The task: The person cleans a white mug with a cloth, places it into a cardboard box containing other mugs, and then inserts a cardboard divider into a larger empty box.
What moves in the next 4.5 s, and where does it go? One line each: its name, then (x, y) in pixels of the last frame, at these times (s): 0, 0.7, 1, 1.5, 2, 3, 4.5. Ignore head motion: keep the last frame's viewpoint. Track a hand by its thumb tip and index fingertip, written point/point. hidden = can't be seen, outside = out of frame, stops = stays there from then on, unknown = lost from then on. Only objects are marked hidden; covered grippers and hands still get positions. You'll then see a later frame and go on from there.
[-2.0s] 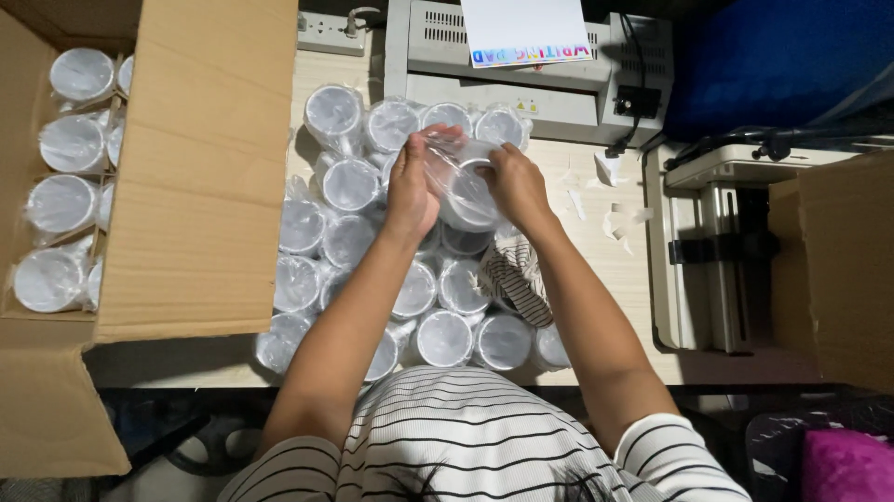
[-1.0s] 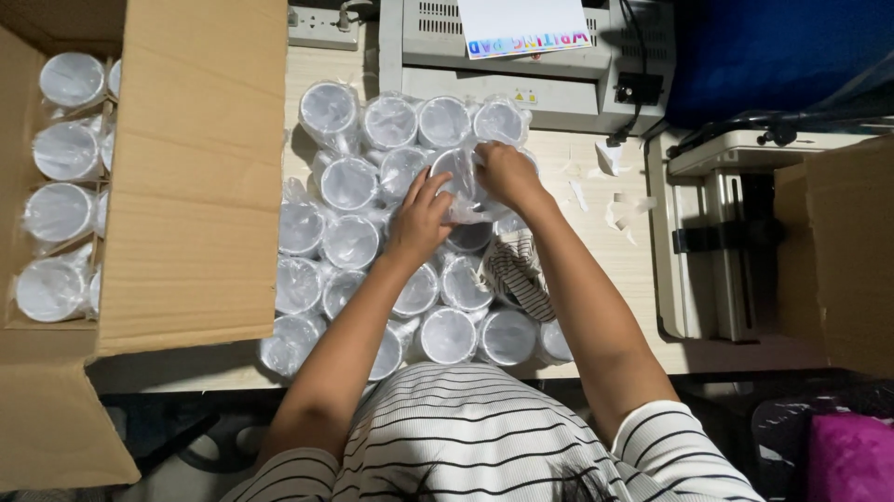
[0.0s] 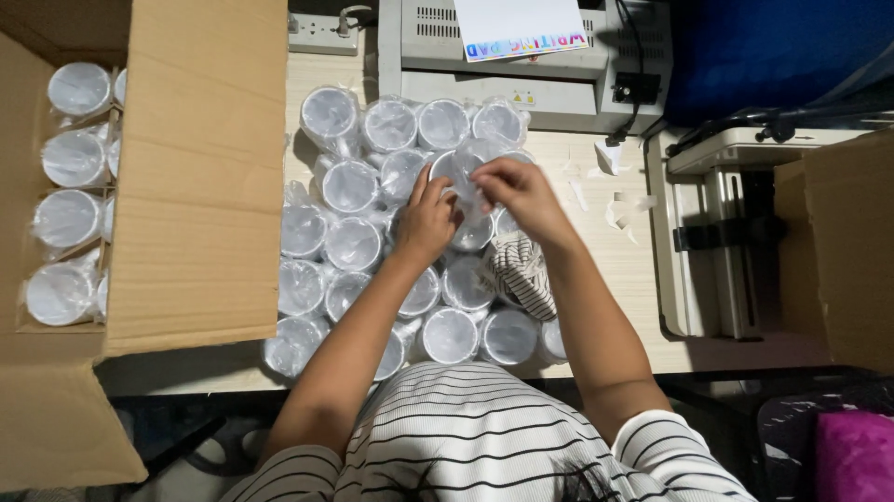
left hand: (458, 216)/(452, 199) (461, 191)/(452, 200) (462, 198)/(455, 183) (468, 217)/(463, 192) (464, 215)/(462, 205) (441, 211)/(448, 207) (441, 209)/(447, 207)
right hand: (481, 180)/(474, 178) (467, 228)/(483, 193) (468, 215)/(475, 204) (471, 198)/(474, 193) (464, 204)/(466, 193) (454, 227)/(463, 211) (462, 231)/(471, 218)

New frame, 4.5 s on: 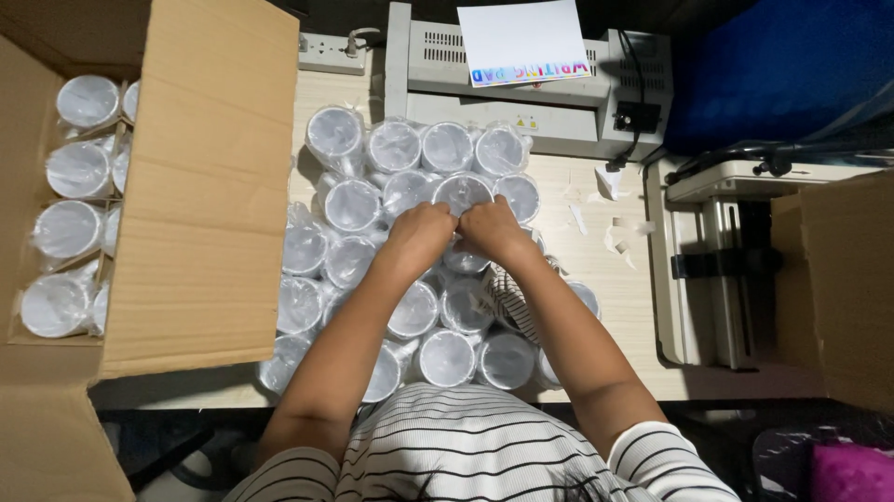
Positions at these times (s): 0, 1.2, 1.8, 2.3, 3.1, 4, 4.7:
white mug in clear plastic bag: (462, 198) (452, 197) (451, 195) (462, 190) (5, 184) (181, 285) (253, 314)
left hand: (439, 231)/(445, 230) (440, 232)/(441, 229) (446, 226)/(446, 223) (210, 306)/(200, 271) outside/(59, 147) (236, 299)/(238, 310) (252, 291)/(261, 283)
right hand: (459, 253)/(468, 241) (453, 239)/(467, 230) (459, 232)/(473, 224) (472, 232)/(485, 207) (156, 194)/(160, 185) (132, 253)/(165, 238) (137, 248)/(170, 231)

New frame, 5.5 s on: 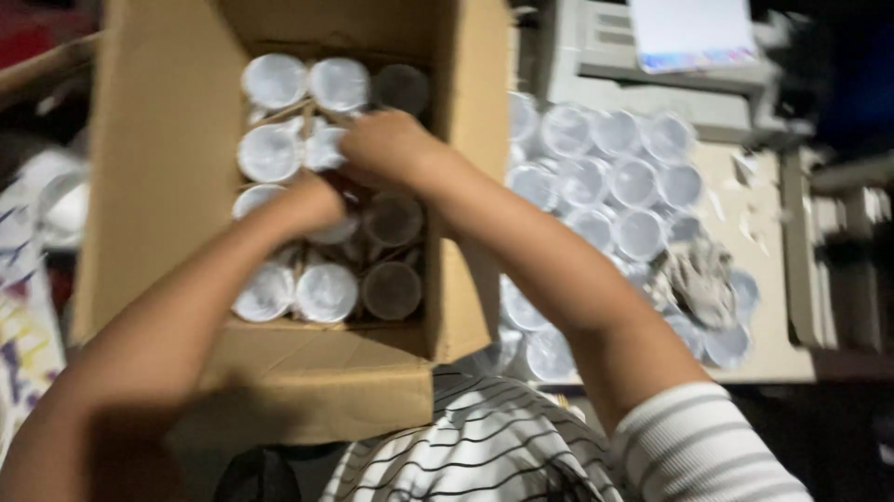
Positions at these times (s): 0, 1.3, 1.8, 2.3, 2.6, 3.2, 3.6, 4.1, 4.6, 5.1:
cardboard divider tray: (873, 223) (873, 223) outside outside outside outside (815, 236) (683, 261) (445, 311) (263, 225)
left hand: (369, 208)/(373, 198) outside outside outside outside (771, 300)/(779, 275) (627, 340)/(621, 318) (532, 400)/(522, 370) outside outside
right hand: (353, 169)/(366, 162) outside outside outside outside outside outside (786, 275)/(786, 226) (721, 163)/(716, 114) (518, 52)/(480, 45)

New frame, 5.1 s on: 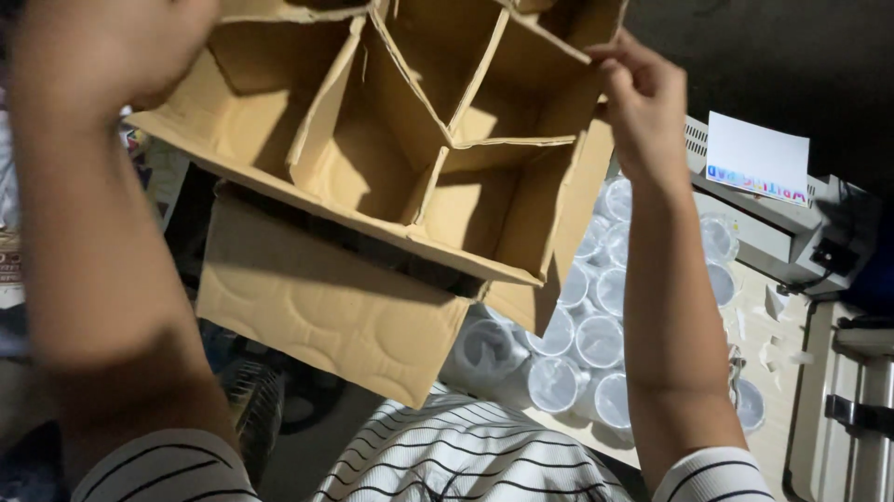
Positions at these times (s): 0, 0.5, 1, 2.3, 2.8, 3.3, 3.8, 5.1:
cardboard divider tray: (405, 105) (405, 101) (403, 93) (421, 124) (415, 98) (414, 119) (426, 134) (424, 153)
left hand: outside/(187, 4) (229, 11)/(234, 10) (270, 61)/(266, 52) (357, 205)/(363, 206) (397, 265)/(413, 261) (405, 279)/(408, 280) (409, 36)/(412, 21) (341, 69)/(342, 55)
right hand: (608, 63)/(586, 52) (553, 88)/(555, 83) (531, 83)/(546, 94) outside outside outside outside (563, 29)/(563, 27)

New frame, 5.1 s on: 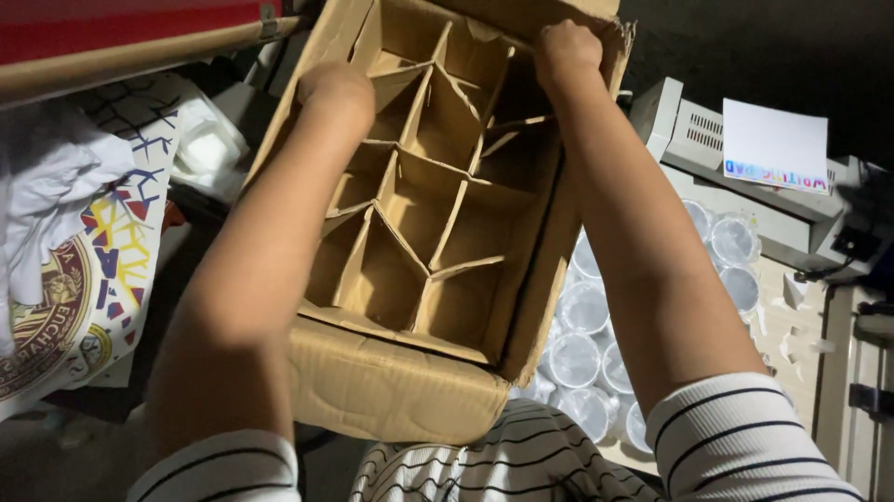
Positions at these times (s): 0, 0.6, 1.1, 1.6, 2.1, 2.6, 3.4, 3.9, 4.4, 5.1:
left hand: (342, 120)/(341, 106) (328, 157)/(329, 147) (326, 160)/(325, 150) (339, 152)/(336, 146) (330, 159)/(326, 155) (333, 166)/(330, 160) (349, 132)/(345, 116) (348, 137)/(349, 132) (351, 158)/(352, 154) (375, 227)/(377, 219)
right hand: (552, 49)/(551, 46) (511, 156)/(517, 140) (524, 256)/(526, 246) (523, 266)/(530, 262) (494, 363)/(495, 358) (415, 350)/(423, 343) (493, 92)/(496, 81) (511, 100)/(516, 88) (511, 117)/(527, 95) (496, 181)/(504, 155)

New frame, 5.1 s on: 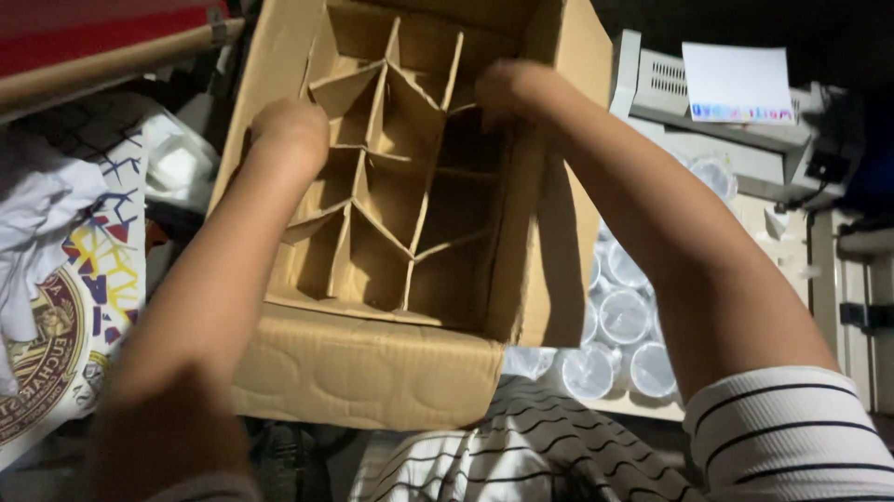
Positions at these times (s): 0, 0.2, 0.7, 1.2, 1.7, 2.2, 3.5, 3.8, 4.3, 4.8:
striped cloth: (723, 309) (723, 309) (723, 309) (723, 309) (670, 290) (666, 291) (676, 279) stops
white mug in clear plastic bag: (775, 322) (775, 322) (775, 322) (775, 322) (775, 322) (775, 322) (728, 329) (808, 300) (801, 269) (769, 281)
left hand: (340, 210)/(342, 202) (372, 270)/(375, 266) (397, 307)/(398, 305) (450, 277)/(437, 260) (651, 365)/(647, 332) (707, 338)/(694, 322) (718, 345)/(722, 331) (758, 327)/(733, 281) (765, 274)/(715, 231) (748, 281)/(725, 255)
right hand: (447, 143)/(452, 116) (424, 116)/(424, 90) (403, 63)/(401, 38) (537, 144)/(529, 126) (676, 306)/(702, 268) (679, 315)/(684, 293) (736, 320)/(733, 319) (821, 293)/(815, 289) (817, 253)/(796, 251) (752, 245)/(730, 250)

